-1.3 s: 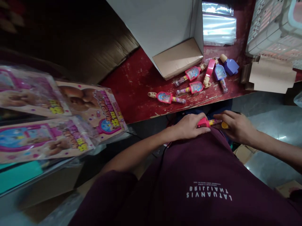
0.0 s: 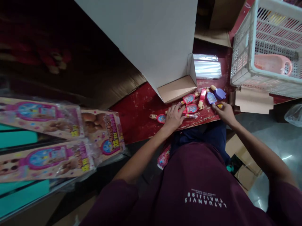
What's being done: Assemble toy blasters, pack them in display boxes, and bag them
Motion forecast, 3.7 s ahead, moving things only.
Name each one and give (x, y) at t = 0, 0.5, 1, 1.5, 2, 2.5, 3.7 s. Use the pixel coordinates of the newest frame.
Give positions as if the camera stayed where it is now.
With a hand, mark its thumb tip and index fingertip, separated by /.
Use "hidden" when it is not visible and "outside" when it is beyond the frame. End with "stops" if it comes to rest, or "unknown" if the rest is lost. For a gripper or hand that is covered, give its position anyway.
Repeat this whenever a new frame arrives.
red toy blaster with bear cap: (203, 96) (201, 106) (198, 127) (200, 141) (198, 139) (199, 138) (182, 90)
yellow-handled screwdriver: (219, 106) (210, 113) (214, 127) (213, 142) hidden hidden hidden
left hand: (186, 116)/(185, 107) (198, 108)/(197, 103) (204, 134)/(202, 125) (205, 149)/(202, 142) (202, 148)/(197, 140) (201, 144)/(198, 136) (172, 105)/(163, 95)
right hand: (212, 104)/(215, 108) (202, 112)/(205, 115) (211, 131)/(208, 124) (211, 146)/(208, 143) (206, 144)/(207, 142) (205, 143)/(206, 140) (174, 93)/(178, 89)

